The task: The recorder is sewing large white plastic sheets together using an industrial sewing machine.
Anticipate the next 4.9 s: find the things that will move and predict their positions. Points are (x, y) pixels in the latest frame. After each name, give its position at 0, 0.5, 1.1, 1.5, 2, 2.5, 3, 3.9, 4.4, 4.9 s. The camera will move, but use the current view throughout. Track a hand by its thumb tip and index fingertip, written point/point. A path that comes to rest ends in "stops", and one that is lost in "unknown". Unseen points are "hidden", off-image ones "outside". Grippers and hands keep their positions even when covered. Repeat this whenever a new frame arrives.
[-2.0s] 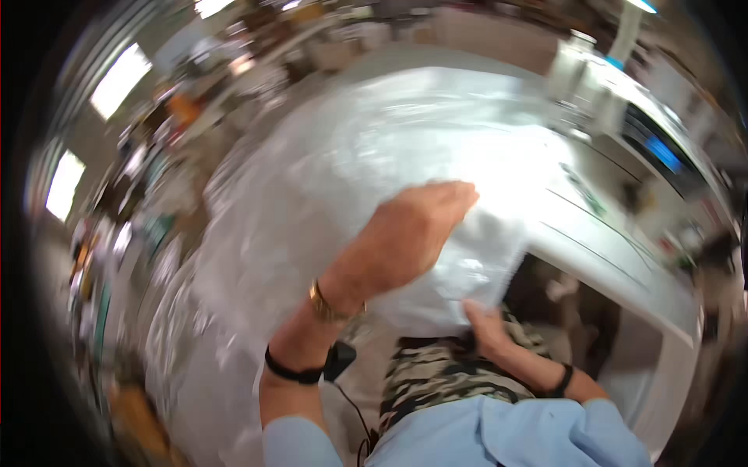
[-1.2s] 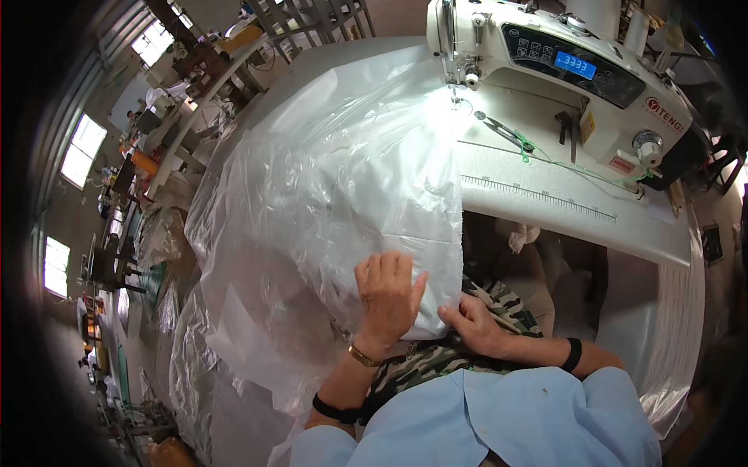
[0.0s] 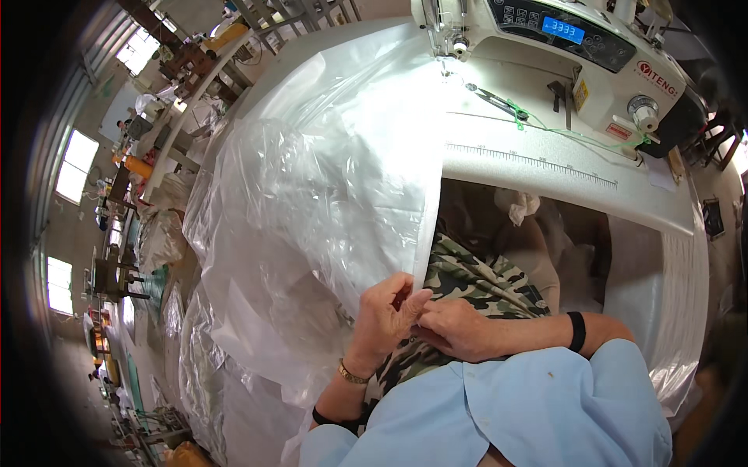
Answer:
large white translucent plastic sheeting: (321, 198) (321, 196) (312, 211) (314, 203) (333, 163) (321, 136) (311, 129) (301, 186) (292, 179) (333, 201)
left hand: (423, 289)/(413, 292) (397, 292)/(397, 276) (414, 312)/(423, 280) (421, 295)/(423, 272) (432, 285)/(434, 267) (425, 201)/(425, 192) (425, 129)/(422, 126) (364, 222)/(364, 207) (356, 191)/(362, 187) (397, 301)/(398, 288)
right hand: (417, 334)/(422, 324) (409, 242)/(405, 230) (448, 193)/(432, 190) (434, 173)/(434, 163) (435, 134)/(444, 116) (427, 147)/(430, 102) (438, 125)/(428, 101) (389, 239)/(388, 238) (388, 235)/(384, 227) (472, 318)/(464, 314)

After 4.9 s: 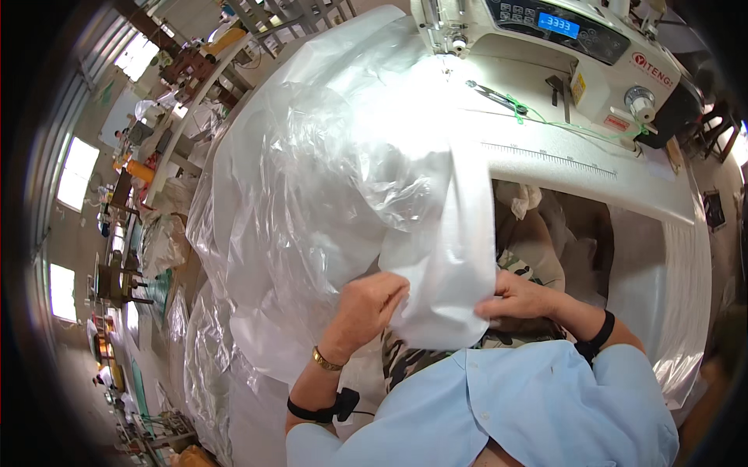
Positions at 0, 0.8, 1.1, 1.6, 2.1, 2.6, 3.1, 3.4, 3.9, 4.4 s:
large white translucent plastic sheeting: (339, 198) (352, 158) (357, 169) (372, 181) (359, 184) (378, 182) (360, 191) (355, 193) (350, 178) (317, 189)
left hand: (403, 295)/(404, 282) (269, 249)/(274, 246) (351, 340)/(344, 340) (440, 280)/(431, 254) (454, 269)/(437, 267) (422, 279)/(423, 281) (436, 289)/(434, 286) (434, 296)/(430, 294) (348, 278)/(352, 271) (397, 305)/(400, 301)
right hand: (478, 310)/(470, 307) (377, 230)/(364, 211) (392, 285)/(383, 291) (419, 319)/(428, 315) (496, 253)/(506, 260) (493, 264)/(496, 265) (432, 341)/(454, 338) (428, 359)/(446, 351) (422, 222)/(428, 206) (389, 283)/(377, 274)

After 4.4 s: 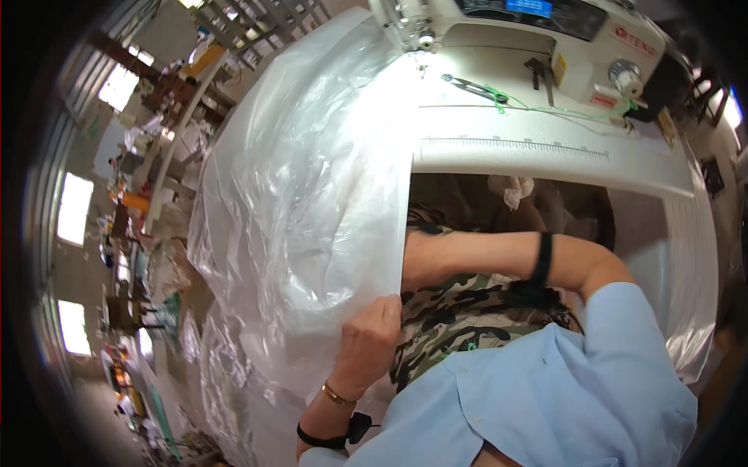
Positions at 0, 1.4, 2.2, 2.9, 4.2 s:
large white translucent plastic sheeting: (304, 204) (307, 213) (307, 215) (322, 168) (309, 146)
left hand: (394, 312)/(396, 307) (399, 321)/(403, 287) (393, 322)/(391, 288) (433, 310)/(447, 280) (409, 125)/(411, 125)
right hand: (386, 289)/(374, 280) (414, 128)/(411, 116) (421, 149)/(419, 140) (417, 128)/(422, 107) (418, 124)/(413, 104)

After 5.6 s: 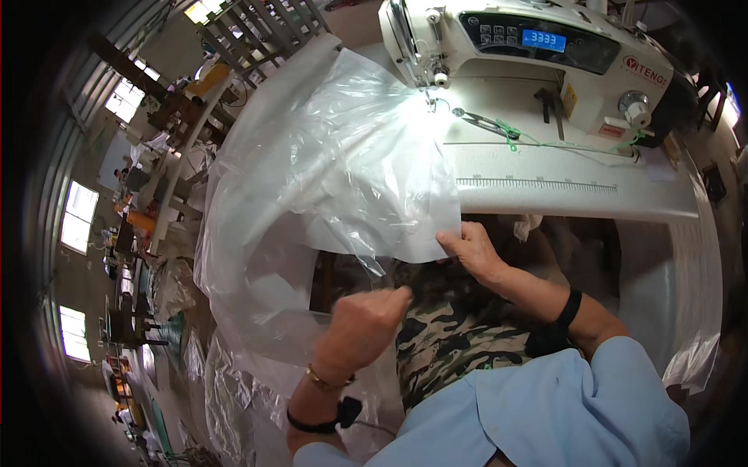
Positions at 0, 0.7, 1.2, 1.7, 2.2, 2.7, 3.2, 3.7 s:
large white translucent plastic sheeting: (321, 187) (324, 175) (288, 176) (259, 187) (311, 205) (312, 214) (328, 205) (325, 189)
left hand: (399, 306)/(404, 290) (391, 224)/(388, 224) (371, 221)/(368, 182) (168, 184)/(169, 171) (275, 349)/(272, 344) (430, 271)/(433, 244) (424, 241)/(421, 234) (417, 224)/(414, 222)
right hand: (437, 232)/(441, 249) (418, 259)/(415, 237) (445, 195)/(438, 210) (444, 198)/(449, 216) (437, 248)/(430, 259) (448, 271)/(426, 260) (441, 266)/(423, 249) (438, 235)/(434, 223)

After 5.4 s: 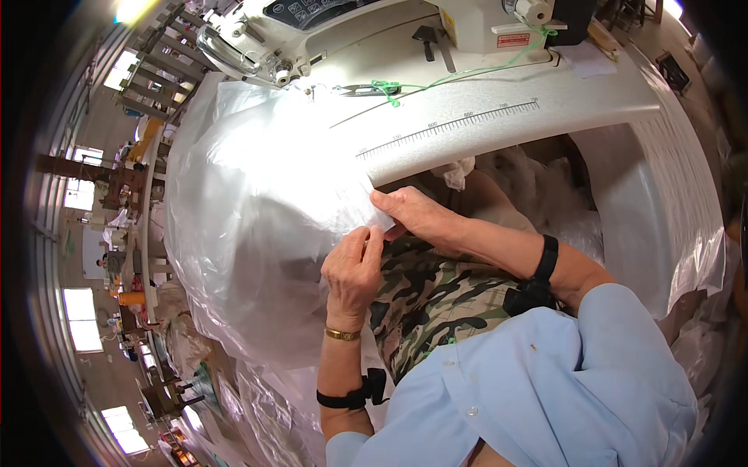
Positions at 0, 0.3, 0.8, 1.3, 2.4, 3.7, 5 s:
large white translucent plastic sheeting: (269, 210) (267, 213) (265, 213) (263, 218) (263, 219) (261, 222) (245, 224)
left hand: (374, 242)/(377, 225) (380, 247)/(380, 233) (380, 233)/(398, 225) (360, 217)/(359, 206) (364, 221)/(361, 211) (373, 219)/(364, 210) (380, 244)/(374, 232)
right hand: (372, 193)/(374, 229) (374, 214)/(381, 236) (378, 233)/(382, 242) (384, 200)/(381, 196) (384, 216)/(390, 225) (385, 223)/(394, 220) (364, 220)/(368, 235)

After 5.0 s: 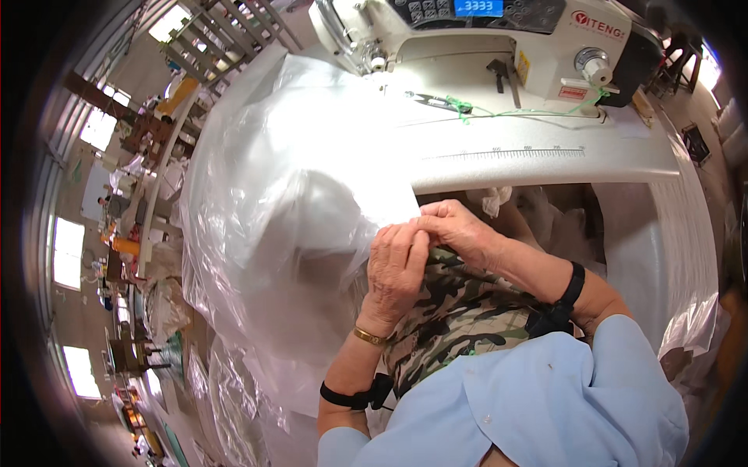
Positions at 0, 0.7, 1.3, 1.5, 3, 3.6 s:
large white translucent plastic sheeting: (292, 193) (283, 172) (260, 176) (260, 179) (261, 194) (256, 195)
thread snips with green cord: (441, 103) (441, 103) (441, 103) (441, 103) (438, 98) (407, 109)
left hand: (423, 246)/(423, 232) (411, 244)/(415, 244) (386, 200)/(387, 199) (383, 183)/(385, 181) (344, 100)/(345, 100) (322, 133)/(303, 120)
right hand: (412, 220)/(413, 235) (390, 148)/(394, 133) (390, 151)/(392, 124) (392, 151)/(389, 123) (433, 112)/(449, 91) (421, 117)/(427, 116)

